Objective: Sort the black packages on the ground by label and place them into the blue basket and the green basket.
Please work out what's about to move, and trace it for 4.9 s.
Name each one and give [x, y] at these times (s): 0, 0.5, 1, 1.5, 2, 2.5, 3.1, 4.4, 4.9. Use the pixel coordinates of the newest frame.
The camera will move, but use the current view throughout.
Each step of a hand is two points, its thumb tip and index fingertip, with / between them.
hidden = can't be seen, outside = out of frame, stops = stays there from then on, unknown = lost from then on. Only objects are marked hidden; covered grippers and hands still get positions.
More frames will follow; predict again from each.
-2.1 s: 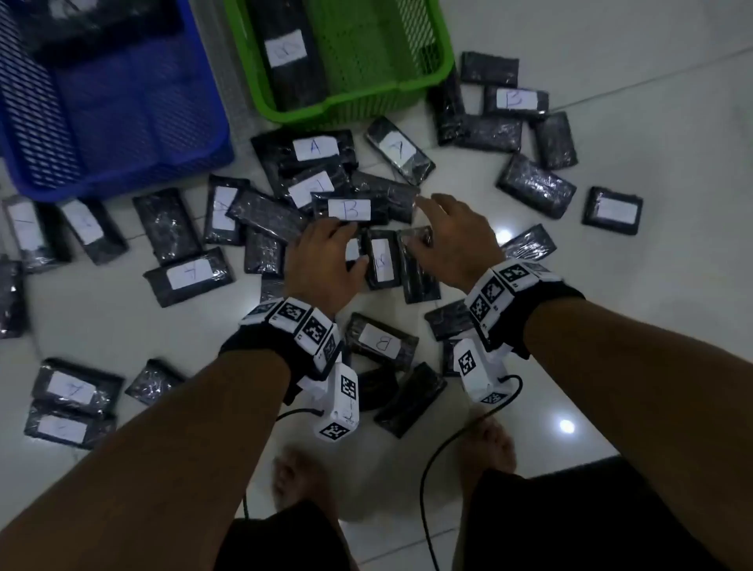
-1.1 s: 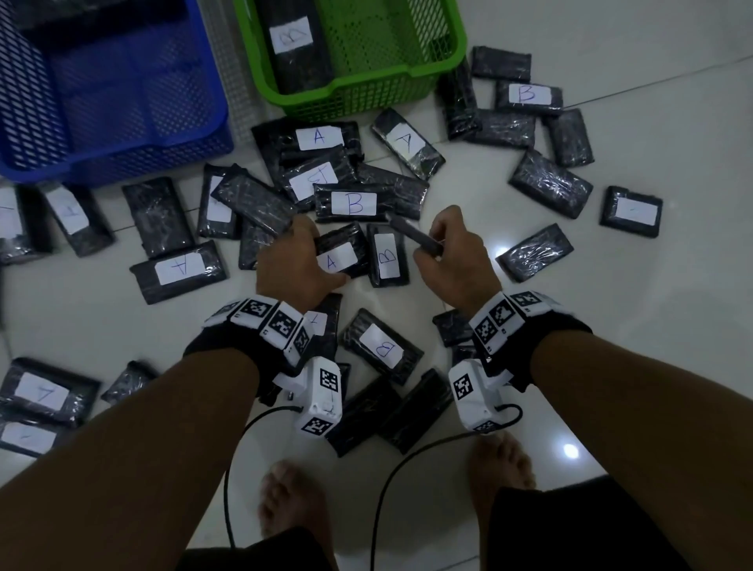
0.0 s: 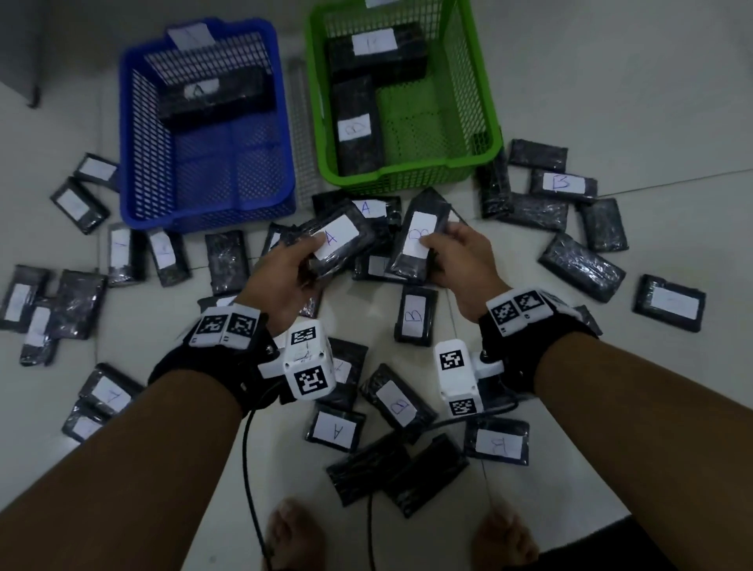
small black package labeled A: [338, 237] [258, 151] [240, 174] [247, 178] [254, 181] stops
black package labeled B: [419, 235] [369, 180] [365, 146] [427, 126] [428, 156] stops
black package labeled B: [379, 266] [379, 266] [379, 266] [379, 266] [379, 266] [394, 268] [389, 285] [172, 191] [310, 140]
slim black package labeled A: [443, 217] [443, 217] [443, 217] [443, 217] [443, 217] [441, 217] [444, 223] [245, 190] [240, 197]
left hand: [326, 239]/[329, 240] [243, 154]/[240, 156] [226, 174]/[226, 172] [284, 126]/[278, 119] [366, 203]/[363, 191] [398, 280]/[394, 255] [390, 295]/[382, 269] [161, 184]/[154, 185] [289, 145]/[287, 136]
right hand: [419, 241]/[423, 230] [365, 178]/[383, 133] [366, 129]/[384, 107] [440, 121]/[456, 99] [444, 148]/[445, 137] [450, 232]/[460, 218] [447, 245]/[456, 233] [235, 168]/[236, 156] [319, 119]/[319, 108]

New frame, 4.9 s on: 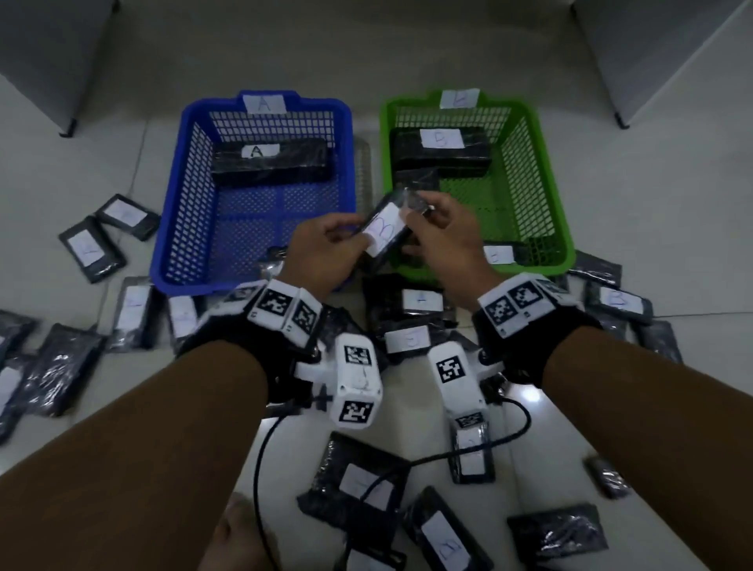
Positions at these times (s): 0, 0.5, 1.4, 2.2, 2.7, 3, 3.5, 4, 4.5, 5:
black package labeled B: [386, 227] [485, 238] stops
black package labeled B: hidden hidden [410, 336] [413, 313] [351, 272] [386, 229] [438, 205] [494, 209] [469, 202] [469, 202]
black package labeled B: [467, 357] [467, 357] [468, 351] [480, 316] [456, 282] [506, 200] [504, 184] [499, 201] [494, 217] [494, 217]
black package labeled B: [648, 390] [648, 390] [648, 390] [648, 390] [648, 390] [648, 390] [648, 390] [648, 390] [637, 386] [701, 398]
left hand: [370, 232]/[366, 222] [454, 305]/[450, 285] [406, 366]/[395, 330] [421, 321]/[414, 314] [355, 277]/[350, 272] [393, 235]/[386, 222] [449, 204]/[441, 192] [520, 208]/[508, 186] [644, 354]/[646, 337] [694, 367]/[666, 349]
right hand: [405, 211]/[408, 201] [531, 239]/[538, 222] [491, 387]/[493, 355] [507, 325]/[505, 322] [480, 280]/[490, 266] [525, 205]/[534, 181] [522, 212]/[521, 194] [636, 310]/[631, 294] [642, 404]/[657, 377] [718, 406]/[707, 407]

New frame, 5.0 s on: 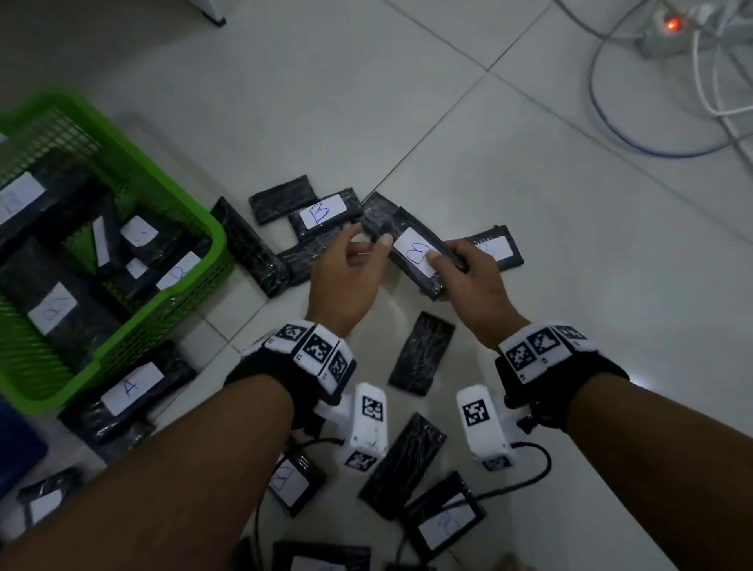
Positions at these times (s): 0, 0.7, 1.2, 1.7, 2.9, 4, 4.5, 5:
black package labeled B: [420, 253] [380, 258] [271, 283] [36, 312] [45, 301] stops
small black package labeled B: [494, 250] [470, 266] [358, 234] [194, 251] [146, 263] stops
black package labeled A: [132, 389] [132, 389] [132, 389] [132, 389] [132, 389] [151, 412] [32, 456] outside
black package labeled B: outside outside outside outside outside [42, 538] outside outside
left hand: [387, 237]/[370, 232] [361, 251]/[350, 249] [246, 241]/[249, 245] [7, 328]/outside [60, 513]/[52, 500] [131, 512]/[35, 530] outside outside
right hand: [432, 251]/[428, 258] [459, 287]/[471, 243] [345, 201]/[345, 210] [183, 241]/[167, 211] [62, 423]/[34, 420] [150, 425]/[139, 405] [13, 484]/outside outside

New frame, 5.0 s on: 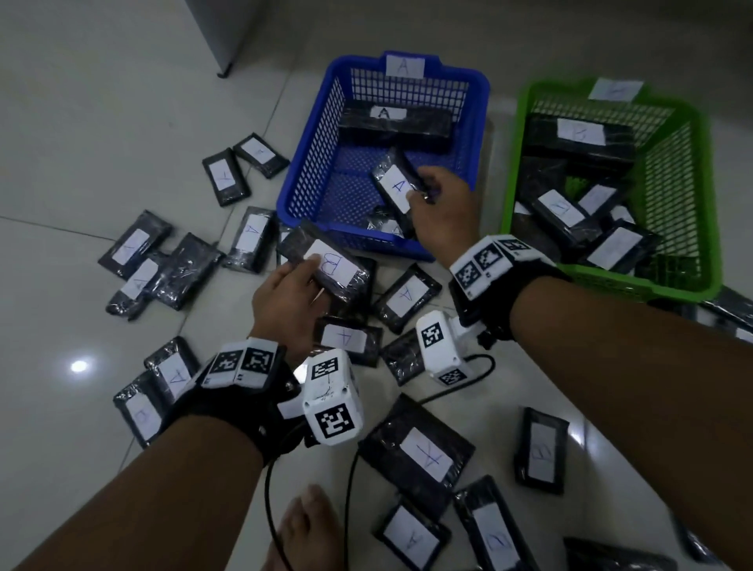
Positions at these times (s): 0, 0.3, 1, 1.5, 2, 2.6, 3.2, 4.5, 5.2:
black package labeled A: [399, 187] [347, 208] stops
black package labeled B: [328, 261] [312, 258] [592, 220] [597, 234] stops
black package labeled B: [727, 371] [727, 371] [727, 371] [727, 371] [727, 371] outside outside [550, 207] [547, 215]
long black package labeled A: [674, 317] [674, 317] [674, 317] [674, 317] [674, 317] [697, 284] [692, 335] [396, 171] [397, 182]
left hand: [321, 260]/[317, 258] [306, 250]/[303, 248] [536, 235]/[520, 225] [591, 340]/[585, 314] [670, 375]/[689, 347] [700, 361]/[682, 339] [694, 338]/[698, 332] [403, 177]/[390, 178] [532, 185]/[532, 168]
right hand: [412, 189]/[414, 172] [376, 197]/[371, 178] [625, 231]/[626, 217] [694, 320]/[689, 295] [710, 403]/[733, 372] outside outside [567, 216]/[579, 197] [611, 202]/[613, 197]

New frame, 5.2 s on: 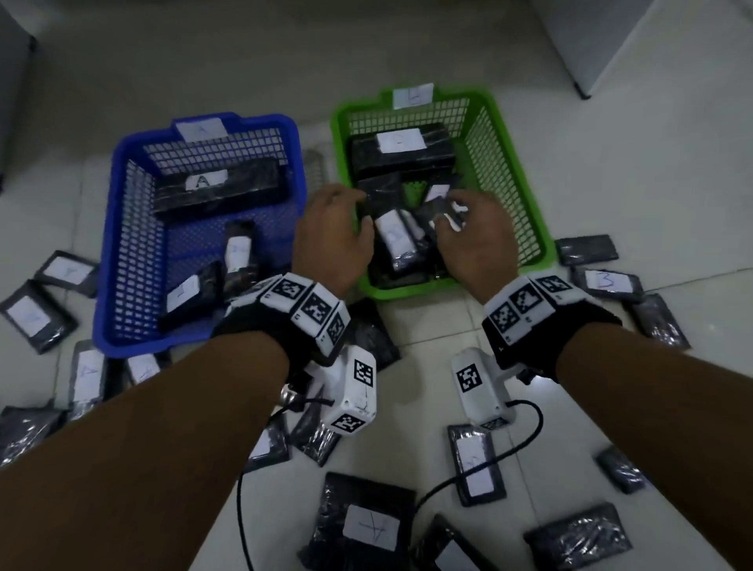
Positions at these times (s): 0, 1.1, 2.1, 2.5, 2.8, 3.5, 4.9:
black package labeled B: [608, 283] [621, 285] [497, 203] [390, 184] [418, 185] [410, 188] [410, 188]
black package labeled B: [658, 321] [662, 333] [588, 213] [483, 204] stops
small black package labeled B: [586, 250] [586, 250] [586, 250] [586, 250] [586, 250] [611, 243] [590, 257]
black package labeled B: [621, 467] [621, 467] [621, 467] [621, 467] [621, 467] [632, 456] [683, 299]
left hand: [364, 220]/[361, 200] [609, 297]/[606, 275] [503, 222]/[489, 187] [391, 187]/[387, 162] [421, 193]/[421, 165] [612, 281]/[617, 248] [600, 241]/[603, 229]
right hand: [439, 212]/[442, 203] [698, 355]/[689, 336] [610, 218]/[621, 203] [500, 210]/[506, 188] [503, 220]/[512, 187] [666, 428]/[696, 416] [700, 286]/[676, 282]

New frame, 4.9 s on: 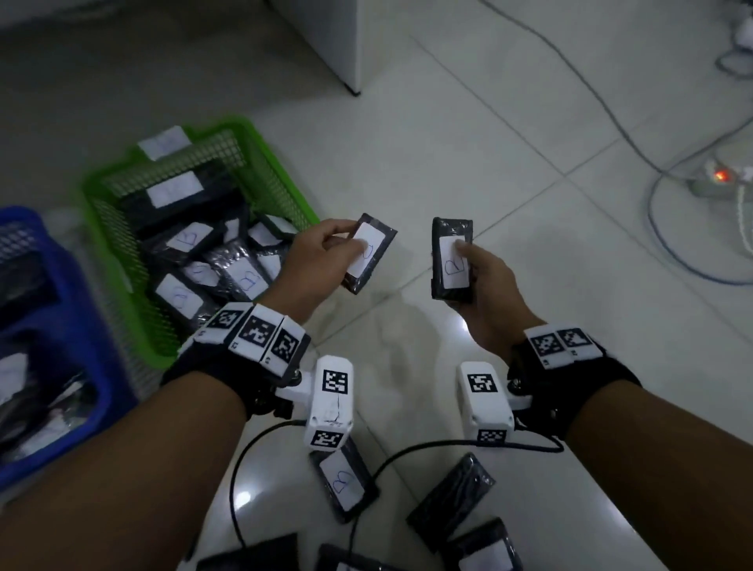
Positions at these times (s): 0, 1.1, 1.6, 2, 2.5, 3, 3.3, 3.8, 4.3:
small black package labeled B: [367, 251] [162, 298] [169, 270] stops
black package labeled B: [453, 259] [246, 269] [254, 275] stops
black package labeled A: [175, 511] [175, 511] [175, 511] [175, 511] [188, 488] [147, 499] [78, 505] outside outside
black package labeled A: [193, 416] [193, 416] [193, 416] [193, 416] [201, 423] [210, 422] [186, 417] [114, 427] [16, 385]
left hand: [358, 238]/[360, 225] [128, 304]/[130, 294] [140, 294]/[127, 271] [146, 499]/[128, 473] [209, 528]/[176, 495] [149, 509]/[145, 484] [52, 499]/[92, 483] outside outside
right hand: [450, 248]/[440, 248] [261, 254]/[255, 236] [292, 312]/[276, 297] [205, 433]/[181, 401] [233, 443]/[207, 407] [209, 410]/[209, 408] [179, 403]/[187, 399] [109, 412]/[110, 396] [37, 380]/[23, 347]

